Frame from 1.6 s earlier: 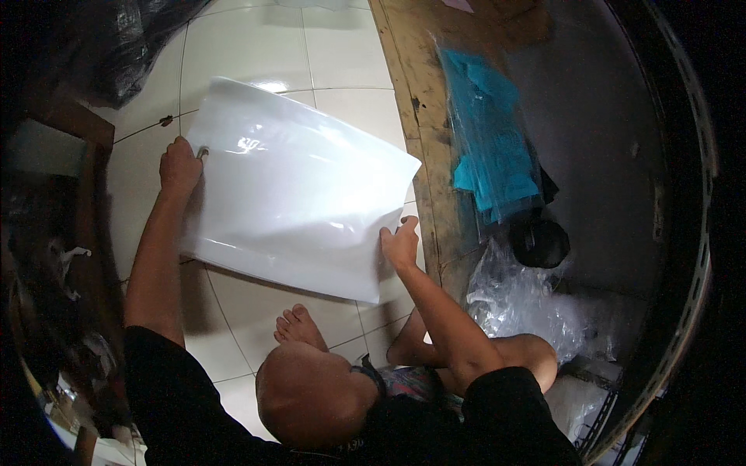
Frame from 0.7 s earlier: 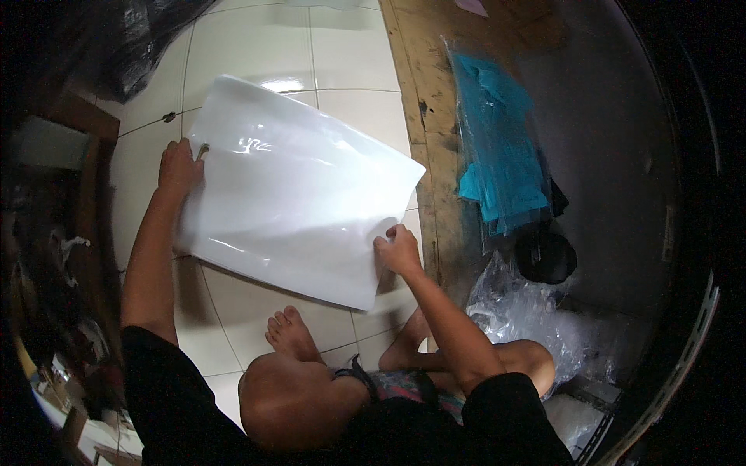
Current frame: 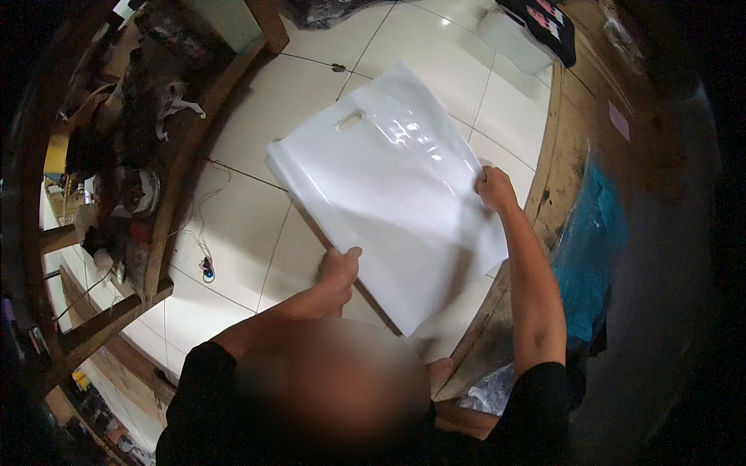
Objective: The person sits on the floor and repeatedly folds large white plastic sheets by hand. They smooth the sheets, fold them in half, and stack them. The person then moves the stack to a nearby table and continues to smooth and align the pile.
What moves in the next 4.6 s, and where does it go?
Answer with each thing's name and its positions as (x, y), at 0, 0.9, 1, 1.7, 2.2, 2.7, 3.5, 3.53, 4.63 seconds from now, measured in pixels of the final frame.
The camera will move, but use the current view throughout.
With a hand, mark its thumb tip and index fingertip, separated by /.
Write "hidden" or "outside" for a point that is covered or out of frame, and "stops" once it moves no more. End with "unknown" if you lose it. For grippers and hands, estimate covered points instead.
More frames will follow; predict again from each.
stack of white plastic bags: (388, 198) (383, 190) (384, 189) (382, 190) (391, 194) (398, 194) (396, 200) (396, 200) (407, 201)
left hand: (358, 246)/(352, 249) (331, 219)/(326, 217) (331, 218)/(327, 218) (335, 216)/(328, 212) (329, 238)/(329, 240) (362, 266)/(356, 260) (373, 289)/(377, 300) (374, 291)/(378, 303) (332, 119)/(323, 106)
right hand: (480, 181)/(483, 178) (441, 122)/(445, 116) (440, 123)/(445, 117) (439, 121)/(445, 119) (472, 147)/(476, 145) (480, 181)/(483, 182) (491, 202)/(493, 200) (491, 201)/(493, 199) (450, 284)/(457, 289)

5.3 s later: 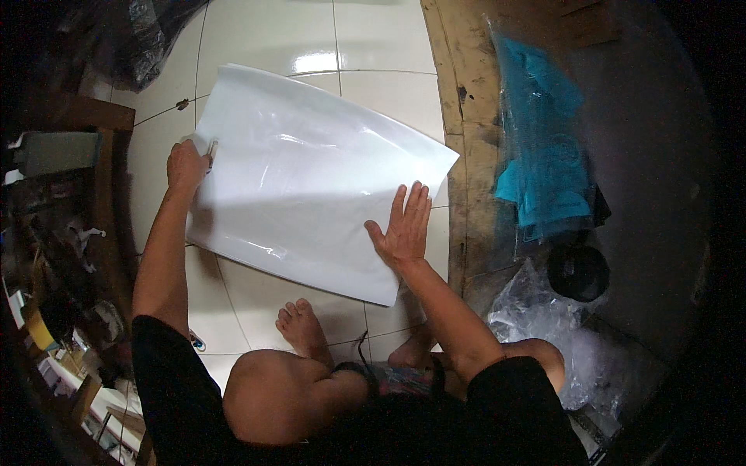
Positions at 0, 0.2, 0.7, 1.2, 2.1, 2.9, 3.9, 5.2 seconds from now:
left hand: (206, 158)/(192, 152) (208, 157)/(192, 153) (384, 210)/(381, 199) (302, 189)/(295, 170) (255, 181)/(239, 146) (342, 272)/(343, 253) (317, 256)/(317, 242) (298, 218)/(291, 194)
right hand: (368, 221)/(406, 186) (367, 222)/(404, 185) (381, 215)/(401, 183) (369, 221)/(402, 184) (349, 268)/(372, 233) (348, 268)/(364, 233) unknown

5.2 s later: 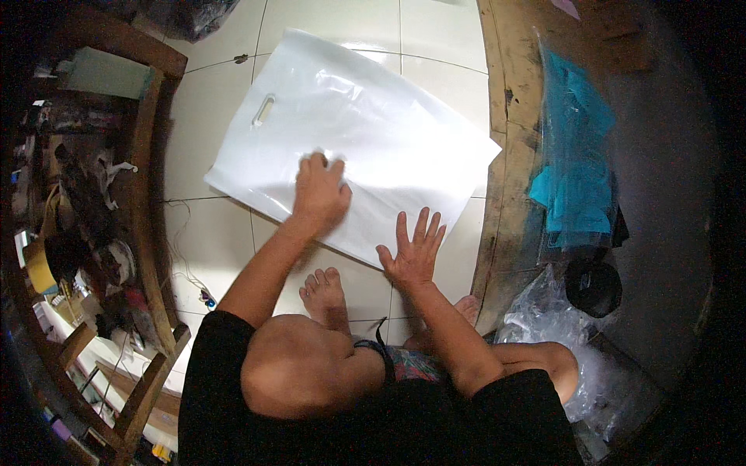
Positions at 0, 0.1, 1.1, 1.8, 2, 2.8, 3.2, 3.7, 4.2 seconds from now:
left hand: (340, 187)/(336, 163) (319, 167)/(312, 145) (293, 164)/(278, 138) (416, 150)/(417, 128) (379, 106)/(372, 83) (401, 117)/(394, 97) (302, 63)/(291, 49) (262, 110)/(242, 100) (270, 102)/(244, 91)
right hand: (379, 247)/(402, 213) (379, 247)/(402, 213) (415, 173)/(452, 134) (417, 179)/(445, 141) (417, 180)/(445, 141) unknown

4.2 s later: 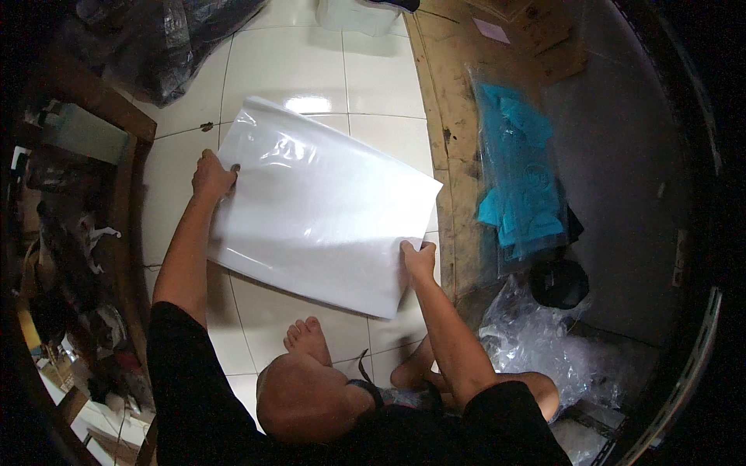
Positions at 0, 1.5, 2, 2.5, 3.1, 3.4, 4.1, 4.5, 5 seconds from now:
stack of white plastic bags: (319, 210) (318, 210) (293, 219) (300, 220) (269, 231) (280, 228) (313, 226) (314, 212) (320, 235)
left hand: (234, 168)/(210, 158) (240, 176)/(240, 182) (232, 201)/(234, 207) (243, 210)/(247, 215) (243, 238)/(250, 236) (269, 235)/(259, 226) (295, 260)/(281, 243) (277, 263)/(263, 246) (280, 261)/(267, 243)
right hand: (403, 242)/(421, 244) (402, 241)/(411, 231) (340, 242)/(363, 217) (367, 231)/(382, 204) (276, 259)/(279, 219) (299, 204)/(311, 194) (424, 258)/(395, 179) (209, 410)/(115, 284) (249, 360)/(179, 208)

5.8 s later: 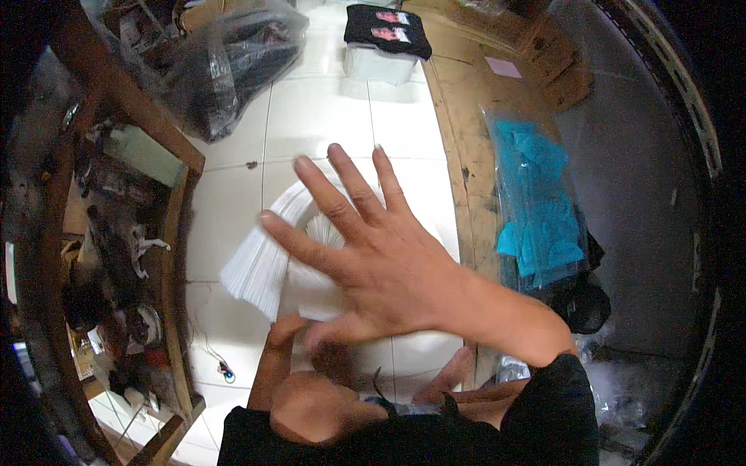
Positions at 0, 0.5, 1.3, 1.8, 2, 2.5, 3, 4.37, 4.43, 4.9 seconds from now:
stack of white plastic bags: (326, 250) (339, 258) (341, 247) (342, 247) (334, 259) (350, 243) (355, 249) (298, 267) (296, 268) (295, 254)
left hand: (307, 284)/(297, 267) (312, 277)/(303, 260) (312, 274)/(305, 257) (313, 278)/(307, 261) (311, 281)/(306, 264) (318, 277)/(314, 260) (330, 295)/(329, 279) (263, 298)/(276, 311) (262, 299)/(274, 312) (253, 311)/(262, 325)
right hand: (306, 347)/(255, 212) (272, 275)/(247, 149) (307, 367)/(251, 247) (293, 256)/(286, 121) (219, 259)/(204, 95) (372, 318)/(397, 276) (341, 299)/(360, 285) (321, 252)/(307, 229) (322, 246)/(309, 222) (346, 200)/(342, 166)

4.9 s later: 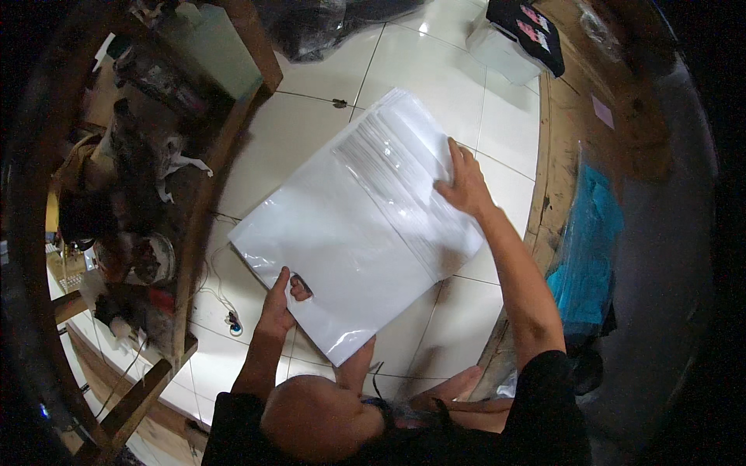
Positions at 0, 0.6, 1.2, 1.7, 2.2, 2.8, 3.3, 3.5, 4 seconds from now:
stack of white plastic bags: (359, 221) (364, 218) (367, 216) (378, 220) (420, 239) stops
left hand: (285, 265)/(291, 283) (282, 269)/(291, 285) (277, 270)/(286, 287) (283, 252)/(288, 271) (347, 187)/(343, 199) (338, 200)/(315, 176) (337, 198)/(318, 187) stops
right hand: (435, 184)/(445, 147) (437, 172)/(425, 158) (443, 157)/(441, 135) (466, 179)/(464, 171) (497, 271)/(498, 267) (498, 271)/(503, 266) (500, 267)/(508, 264) stops

